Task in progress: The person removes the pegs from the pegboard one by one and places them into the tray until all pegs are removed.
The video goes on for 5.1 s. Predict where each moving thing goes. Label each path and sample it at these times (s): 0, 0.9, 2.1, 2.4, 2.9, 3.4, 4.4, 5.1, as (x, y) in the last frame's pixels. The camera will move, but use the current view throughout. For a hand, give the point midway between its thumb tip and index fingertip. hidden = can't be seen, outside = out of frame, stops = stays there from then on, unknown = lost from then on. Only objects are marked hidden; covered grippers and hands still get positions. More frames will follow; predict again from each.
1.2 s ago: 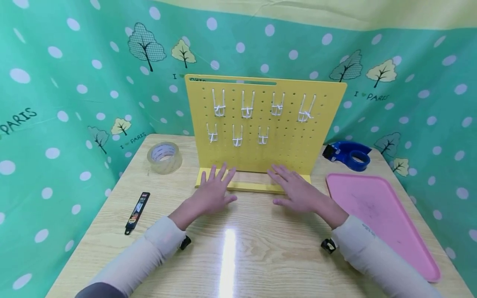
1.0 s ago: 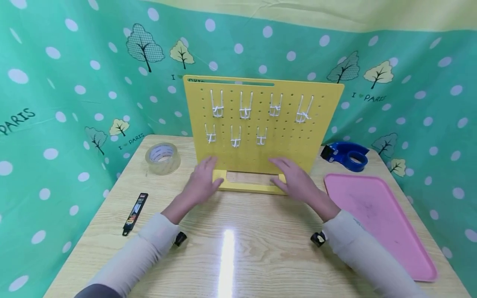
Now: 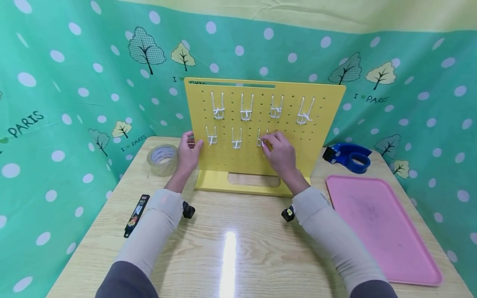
white wire peg hook: (262, 140) (264, 140) (334, 184) (338, 187) stops
right hand: (260, 140) (264, 140) (335, 184) (338, 187) (338, 187) (343, 173) (270, 152) (235, 143)

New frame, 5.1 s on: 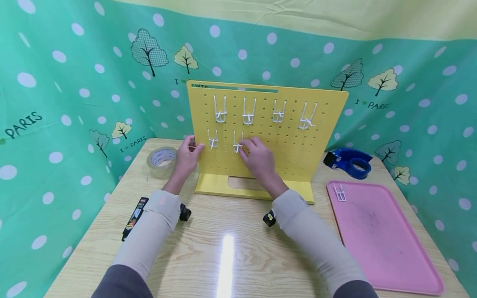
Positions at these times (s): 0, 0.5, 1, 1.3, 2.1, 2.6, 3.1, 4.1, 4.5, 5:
white wire peg hook: (238, 145) (237, 144) (237, 143) (245, 148) (313, 167) (353, 175) (355, 192) stops
right hand: (237, 146) (234, 145) (235, 146) (243, 151) (313, 169) (353, 179) (356, 194) (362, 189) (352, 175) (300, 167)

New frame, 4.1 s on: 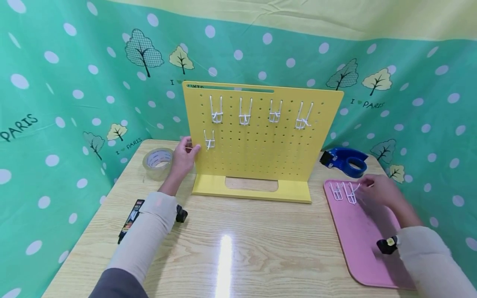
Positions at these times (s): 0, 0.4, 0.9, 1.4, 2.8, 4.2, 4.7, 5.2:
white wire peg hook: (209, 141) (209, 141) (209, 141) (209, 141) (208, 142) (272, 161) (315, 168) (357, 174)
right hand: (358, 187) (348, 174) (297, 167) (247, 157) (205, 141) (270, 163) (316, 169) (358, 175)

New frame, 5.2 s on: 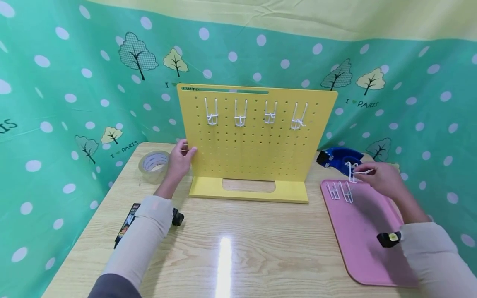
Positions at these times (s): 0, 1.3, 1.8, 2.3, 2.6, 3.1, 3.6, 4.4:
white wire peg hook: (353, 173) (360, 193) stops
white wire peg hook: (298, 119) (298, 119) (298, 119) (298, 119) (298, 119) (298, 120) (298, 120) (310, 123)
right hand: (354, 174) (362, 192) (362, 164) (323, 136) (305, 126) (296, 121) (297, 120) (310, 125)

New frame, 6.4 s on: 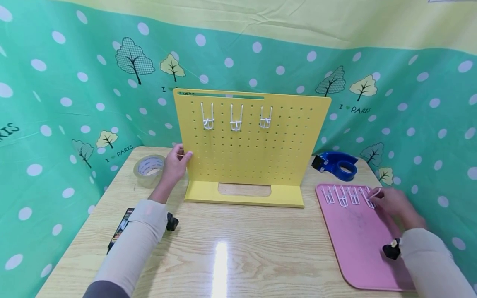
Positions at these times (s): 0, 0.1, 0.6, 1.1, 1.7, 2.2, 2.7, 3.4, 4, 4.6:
white wire peg hook: (265, 119) (265, 119) (265, 119) (265, 119) (265, 119) (265, 119) (265, 120) (268, 122) (305, 158) (332, 200)
right hand: (370, 202) (370, 201) (378, 185) (347, 157) (298, 131) (270, 121) (263, 118) (267, 122) (305, 159) (330, 201)

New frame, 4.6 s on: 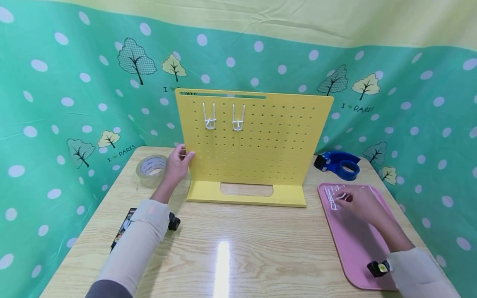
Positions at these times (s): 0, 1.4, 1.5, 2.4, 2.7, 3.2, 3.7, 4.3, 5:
white wire peg hook: (336, 199) (338, 217) stops
right hand: (334, 201) (344, 207) (343, 201) (298, 170) (280, 153) (256, 134) (239, 124) (233, 120) (237, 124)

